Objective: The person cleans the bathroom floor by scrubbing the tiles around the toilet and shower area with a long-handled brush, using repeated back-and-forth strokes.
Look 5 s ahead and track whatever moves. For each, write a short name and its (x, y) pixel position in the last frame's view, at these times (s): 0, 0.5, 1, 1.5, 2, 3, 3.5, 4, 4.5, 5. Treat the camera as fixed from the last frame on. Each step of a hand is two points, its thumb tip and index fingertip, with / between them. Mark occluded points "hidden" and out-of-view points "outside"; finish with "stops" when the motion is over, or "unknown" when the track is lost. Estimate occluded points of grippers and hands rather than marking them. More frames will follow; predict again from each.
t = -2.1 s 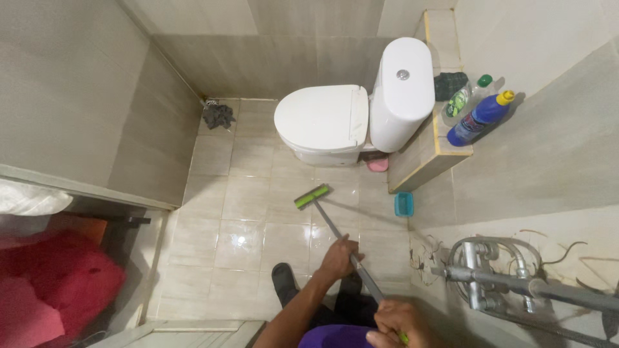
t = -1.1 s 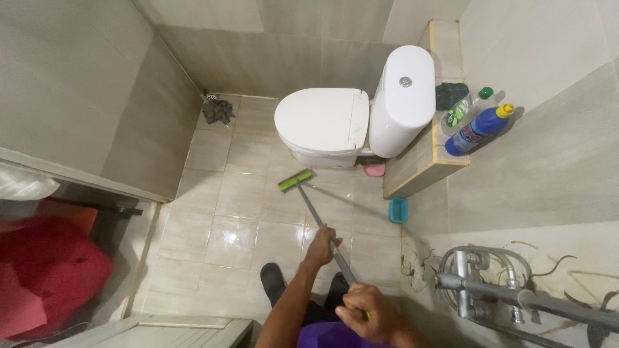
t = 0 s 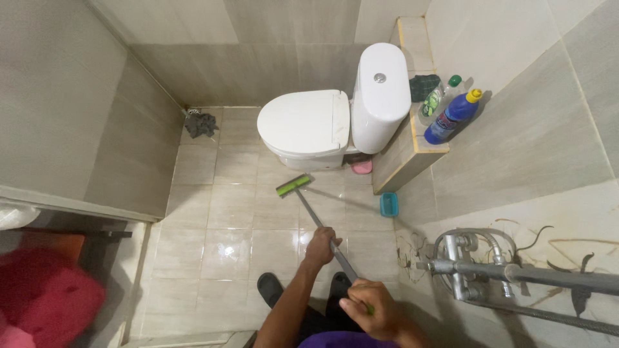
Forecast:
long-handled green and gray floor brush: (312, 215) (310, 224) (315, 226) (293, 212) (310, 225) (280, 213) (269, 235) (234, 236) (213, 225) (187, 233)
left hand: (339, 241)/(332, 242) (339, 249)/(333, 250) (350, 251)/(345, 253) (324, 230)/(319, 232) (344, 251)/(339, 250) (318, 226)/(313, 228) (313, 251)/(307, 253) (279, 242)/(275, 246) (261, 232)/(257, 238) (241, 245)/(236, 248)
right hand: (344, 303)/(367, 310) (349, 321)/(376, 320) (366, 315)/(391, 316) (331, 283)/(350, 290) (357, 321)/(381, 316) (329, 273)/(348, 274) (326, 317)/(345, 303) (280, 293)/(300, 290) (247, 276)/(264, 272) (210, 301)/(232, 291)

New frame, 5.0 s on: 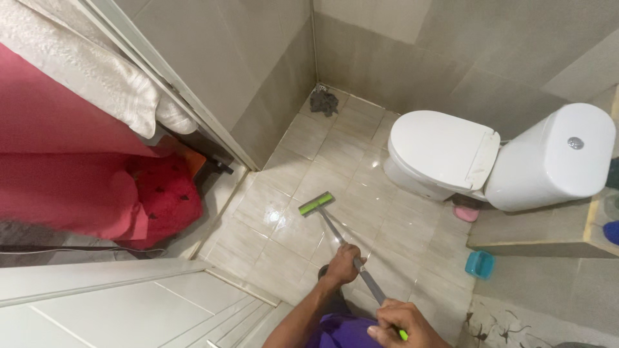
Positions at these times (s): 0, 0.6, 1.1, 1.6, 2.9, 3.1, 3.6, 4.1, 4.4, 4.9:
long-handled green and gray floor brush: (335, 230) (310, 192) (309, 196) (311, 204) (315, 161) (330, 168) (318, 135) (323, 142) (318, 126) (316, 143)
left hand: (364, 259)/(357, 259) (336, 220)/(329, 220) (339, 226)/(335, 226) (342, 235)/(336, 236) (345, 190)/(339, 189) (360, 199)/(353, 201) (345, 163)/(339, 164) (354, 174)/(348, 175) (348, 154)/(343, 157) (348, 174)/(343, 175)
right hand: (372, 330)/(397, 332) (321, 266)/(343, 275) (326, 283)/(348, 285) (330, 285)/(351, 290) (333, 219)/(353, 227) (358, 233)/(382, 235) (341, 181)/(361, 185) (362, 208)/(384, 202) (351, 164)/(370, 167) (357, 212)/(378, 206)

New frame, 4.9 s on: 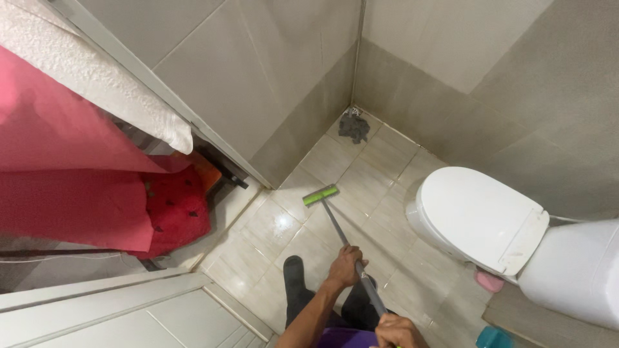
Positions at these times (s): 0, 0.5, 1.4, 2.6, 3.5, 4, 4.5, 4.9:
long-handled green and gray floor brush: (339, 229) (318, 206) (303, 211) (289, 197) (287, 192) (281, 192) (283, 204) (283, 181)
left hand: (366, 265)/(360, 262) (341, 235)/(335, 234) (321, 250)/(318, 248) (306, 233)/(302, 232) (305, 225)/(301, 223) (299, 228)/(295, 227) (300, 244)/(297, 242) (300, 218)/(296, 217)
right hand: (371, 347)/(395, 345) (323, 296)/(343, 307) (281, 305)/(301, 322) (246, 275)/(262, 291) (243, 259)/(257, 275) (234, 268)/(252, 280) (234, 290)/(257, 303) (236, 251)/(249, 265)

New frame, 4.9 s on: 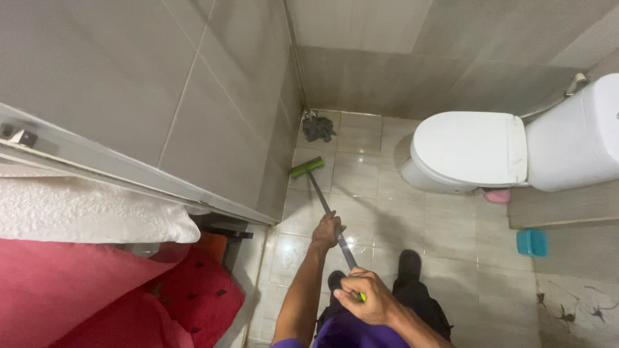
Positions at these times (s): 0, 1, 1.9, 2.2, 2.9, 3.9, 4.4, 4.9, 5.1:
long-handled green and gray floor brush: (323, 201) (339, 221) (357, 235) (349, 211) (355, 225) (371, 223) (390, 237) (391, 214) (403, 212)
left hand: (348, 227)/(342, 227) (361, 248)/(355, 247) (373, 268)/(368, 265) (364, 236)/(360, 232) (366, 257)/(367, 253) (383, 247)/(376, 247) (405, 271)/(398, 269) (405, 249)/(397, 248) (419, 254)/(411, 252)
right hand: (339, 292)/(361, 298) (362, 316)/(387, 326) outside (362, 305)/(386, 313) (367, 339)/(397, 344) (385, 326)/(413, 336) outside (416, 323)/(447, 337) (434, 329)/(455, 338)

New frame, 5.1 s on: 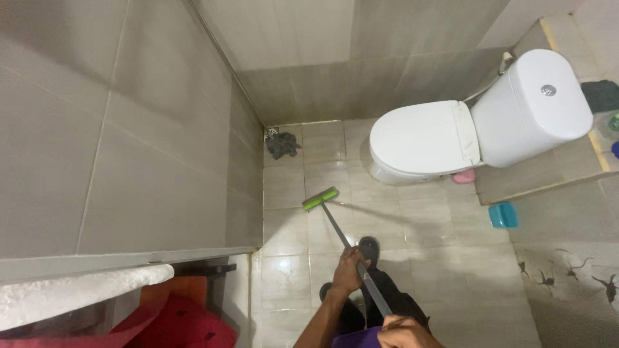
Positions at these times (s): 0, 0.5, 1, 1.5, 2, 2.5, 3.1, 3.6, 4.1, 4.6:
long-handled green and gray floor brush: (339, 230) (331, 189) (348, 185) (354, 176) (347, 157) (369, 169) (373, 167) (357, 149) (358, 160) (346, 170)
left hand: (368, 263)/(362, 263) (356, 212)/(350, 214) (373, 213)/(367, 214) (382, 207)/(377, 209) (367, 182)/(361, 183) (394, 204)/(389, 207) (396, 201)/(390, 201) (379, 175)/(372, 173) (385, 189)/(378, 185) (376, 197)/(370, 197)
right hand: (376, 346)/(398, 347) (363, 262)/(387, 264) (399, 266)/(422, 260) (407, 253)/(433, 254) (375, 214)/(396, 218) (411, 254)/(438, 249) (419, 239)/(445, 242) (389, 206)/(409, 212) (410, 225)/(431, 225) (397, 231)/(419, 229)

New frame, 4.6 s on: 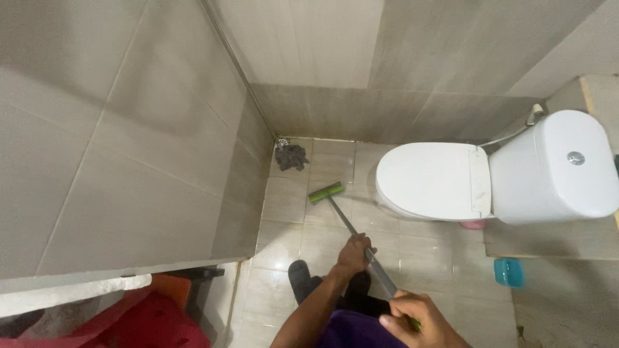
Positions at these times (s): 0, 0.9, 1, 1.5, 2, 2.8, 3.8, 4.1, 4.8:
long-handled green and gray floor brush: (346, 220) (331, 226) (324, 222) (313, 239) (292, 286) (297, 309) (283, 270) (299, 275) (303, 276)
left hand: (375, 249)/(369, 247) (365, 253)/(359, 254) (359, 246)/(353, 247) (353, 254)/(348, 253) (337, 292)/(332, 290) (346, 312)/(341, 320) (327, 271)/(320, 278) (348, 277)/(341, 285) (353, 274)/(348, 280)
right hand: (383, 321)/(407, 325) (372, 341)/(399, 338) (370, 328)/(396, 325) (368, 336)/(391, 336) outside outside outside outside outside

